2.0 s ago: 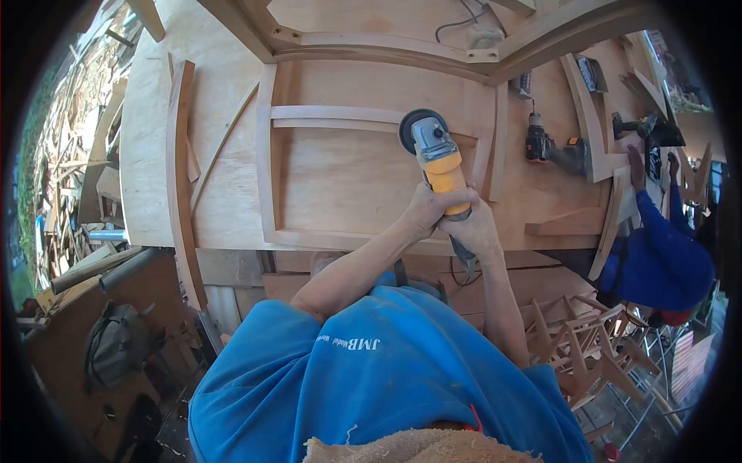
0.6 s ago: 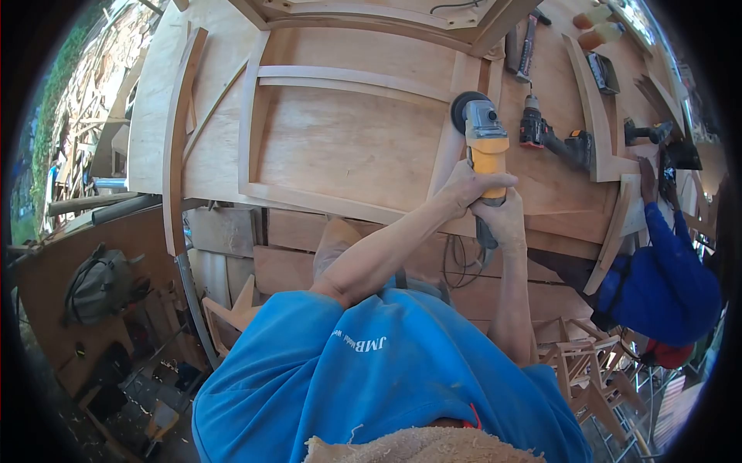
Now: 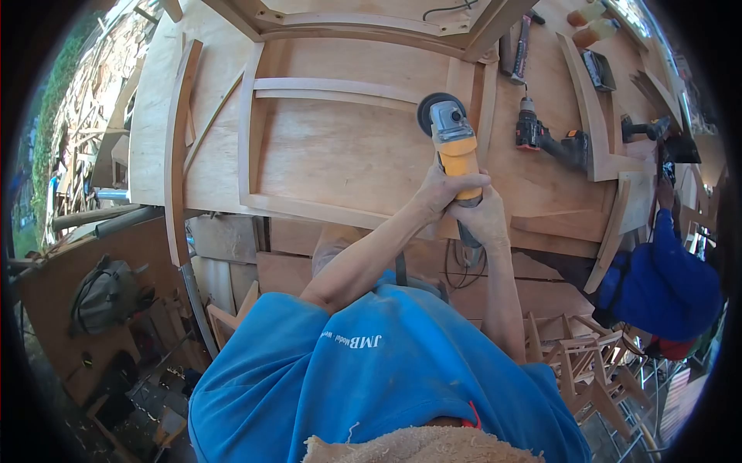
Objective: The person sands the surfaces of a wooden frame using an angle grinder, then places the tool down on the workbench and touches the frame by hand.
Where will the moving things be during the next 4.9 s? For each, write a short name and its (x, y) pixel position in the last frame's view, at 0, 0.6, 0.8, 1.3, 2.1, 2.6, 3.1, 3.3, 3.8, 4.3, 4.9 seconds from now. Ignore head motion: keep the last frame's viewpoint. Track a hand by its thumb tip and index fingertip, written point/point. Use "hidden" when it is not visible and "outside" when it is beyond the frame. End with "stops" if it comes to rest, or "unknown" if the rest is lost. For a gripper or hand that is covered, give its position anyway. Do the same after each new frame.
yellow and grey angle grinder: (457, 153) (450, 140) (410, 126) (277, 111) (464, 143) (473, 157) (463, 165) (457, 187) (441, 247) (432, 281) (466, 207)
left hand: (483, 178)/(478, 168) (476, 168)/(472, 158) (436, 151)/(434, 143) (293, 120)/(301, 113) (490, 170)/(482, 154) (499, 188)/(486, 167) (491, 192)/(481, 175) (483, 217)/(474, 198) (454, 278)/(452, 264) (442, 310)/(443, 295) (484, 238)/(479, 225)
right hand: (448, 200)/(463, 174) (439, 191)/(451, 166) (402, 180)/(418, 153) (284, 157)/(303, 126) (452, 193)/(467, 164) (462, 206)/(476, 179) (452, 213)/(462, 195) (443, 234)/(457, 212) (423, 283)/(440, 262) (413, 310)/(431, 286) (446, 251)/(463, 226)

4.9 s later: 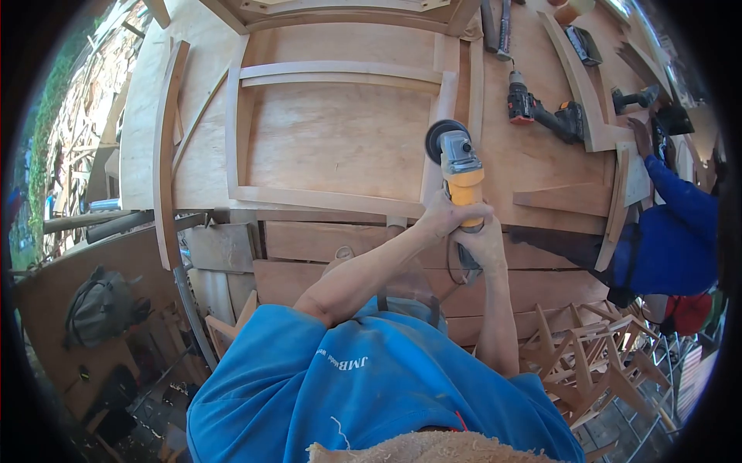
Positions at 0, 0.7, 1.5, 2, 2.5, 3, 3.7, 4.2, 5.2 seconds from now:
yellow and grey angle grinder: (465, 182) (471, 130) (447, 234) (409, 253) (445, 238) (473, 145) (403, 98) (285, 83) (249, 98)
left hand: (487, 210)/(481, 199) (498, 159)/(489, 151) (464, 266)/(461, 250) (423, 283)/(425, 268) (462, 265)/(461, 251) (499, 174)/(491, 162) (434, 116)/(429, 109) (300, 90)/(307, 88) (258, 103)/(269, 102)
right hand: (449, 231)/(464, 204) (460, 183)/(469, 166) (431, 273)/(443, 254) (393, 290)/(411, 264) (428, 277)/(443, 250) (460, 196)/(472, 174) (406, 154)/(416, 137) (294, 132)/(308, 118) (255, 145)/(271, 126)

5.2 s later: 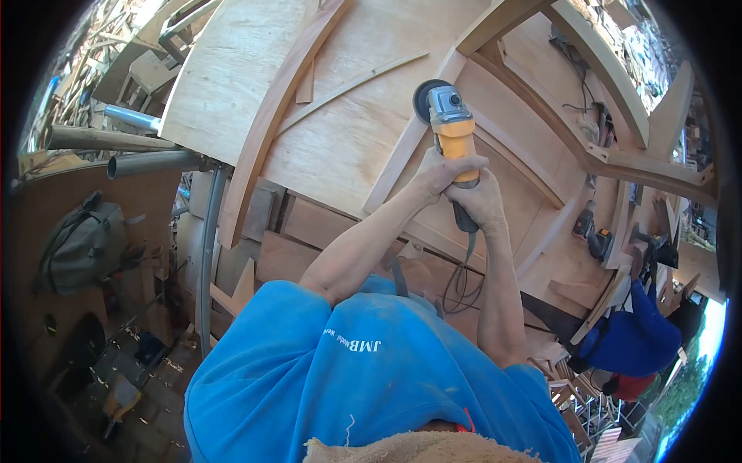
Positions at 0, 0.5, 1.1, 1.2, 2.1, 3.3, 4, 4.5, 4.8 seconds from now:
yellow and grey angle grinder: (456, 135) (426, 190) (413, 252) (431, 264) (433, 272) (526, 290) (546, 263) (562, 268) (568, 243)
left hand: (481, 162)/(473, 154) (451, 216)/(446, 206) (435, 277)/(433, 266) (450, 289)/(448, 276) (452, 295)/(450, 283) (531, 315)/(529, 303) (551, 291)/(548, 270) (566, 295)/(560, 283) (574, 271)/(568, 261)
right hand: (444, 187)/(452, 170) (416, 238)/(427, 211) (408, 295)/(419, 259) (421, 302)/(433, 270) (423, 310)/(435, 283) (501, 315)/(511, 300) (520, 288)/(528, 276) (534, 294)/(543, 280) (543, 271)/(550, 260)

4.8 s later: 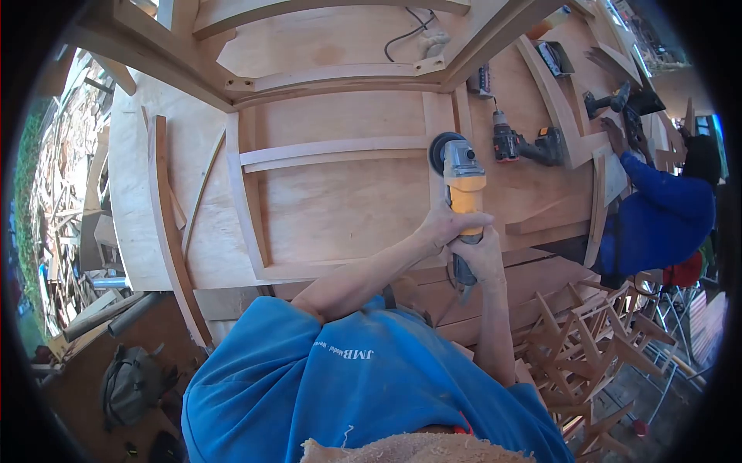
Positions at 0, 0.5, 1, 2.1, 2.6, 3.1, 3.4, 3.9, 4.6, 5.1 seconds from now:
yellow and grey angle grinder: (466, 189) (465, 173) (464, 138) (488, 199) (477, 184) (482, 186) (476, 182) (473, 147) (471, 145) (486, 190)
left hand: (487, 220)/(481, 208) (487, 198)/(480, 187) (490, 161)/(480, 154) (509, 225)/(498, 221) (500, 207)/(491, 204) (506, 209)/(496, 209) (501, 207)/(491, 198) (498, 168)/(481, 152) (496, 166)/(476, 145) (506, 215)/(496, 213)
right hand: (447, 241)/(460, 220) (449, 224)/(459, 206) (453, 189)/(459, 175) (465, 249)/(476, 231) (463, 233)/(473, 214) (466, 237)/(473, 220) (461, 233)/(468, 216) (461, 198)/(466, 184) (460, 196)/(464, 185) (467, 238)/(472, 225)

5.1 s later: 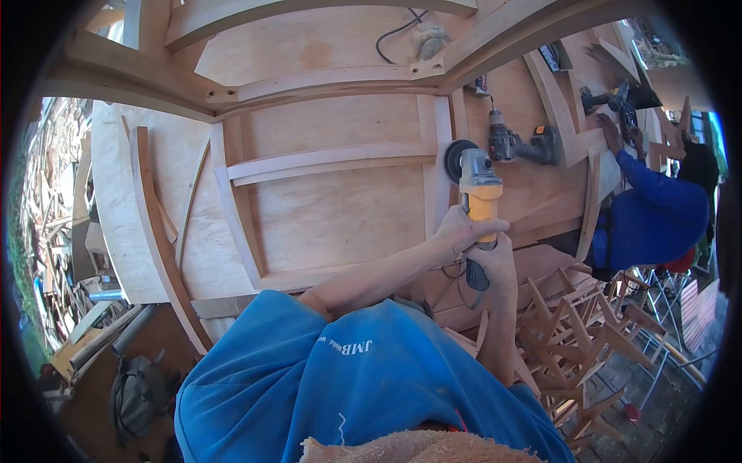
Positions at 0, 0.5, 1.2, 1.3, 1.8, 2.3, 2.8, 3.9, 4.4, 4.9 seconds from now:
yellow and grey angle grinder: (483, 198) (474, 189) (467, 172) (465, 163) (476, 150) (429, 201) (280, 203) (233, 171) (251, 188) (271, 195)
left hand: (503, 226)/(492, 220) (496, 216)/(487, 210) (493, 196)/(480, 180) (492, 185)/(479, 168) (501, 174)/(489, 166) (459, 232)/(447, 211) (308, 221)/(309, 208) (246, 186)/(255, 175) (264, 207)/(273, 197) (282, 218)/(293, 209)
right hand: (463, 247)/(469, 232) (455, 239)/(462, 222) (454, 223)/(460, 206) (454, 214)/(460, 198) (464, 201)/(467, 189) (424, 258)/(427, 235) (300, 255)/(303, 238) (245, 222)/(255, 207) (259, 242)/(274, 216) (279, 248)/(289, 228)

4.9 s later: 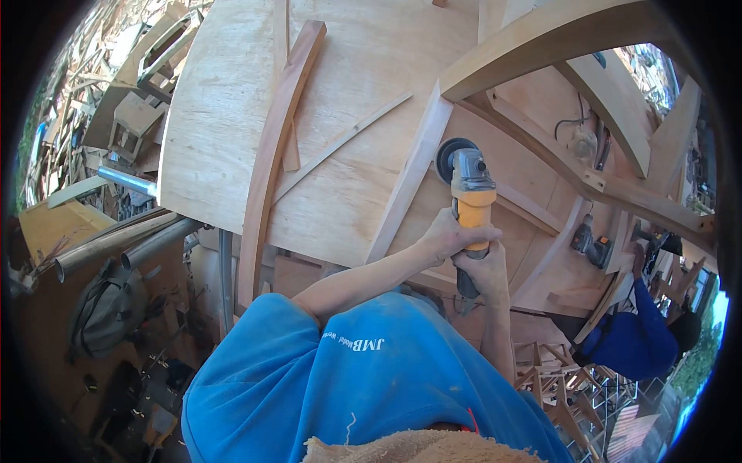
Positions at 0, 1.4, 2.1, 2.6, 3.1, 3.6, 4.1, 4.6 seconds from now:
yellow and grey angle grinder: (474, 204) (454, 188) (469, 162) (475, 208) (454, 208) (474, 218) (453, 208) (460, 168)
left hand: (495, 235)/(489, 227) (481, 216)/(474, 208) (494, 192)/(484, 184) (495, 239)/(489, 233) (479, 235)/(471, 228) (495, 250)/(491, 237) (478, 237)/(472, 227) (487, 197)/(478, 186)
right hand: (454, 250)/(466, 236) (439, 239)/(453, 215) (451, 218)/(459, 203) (451, 261)/(463, 239) (436, 256)/(449, 232) (453, 266)/(466, 241) (437, 257)/(450, 227) (445, 221)/(456, 203)

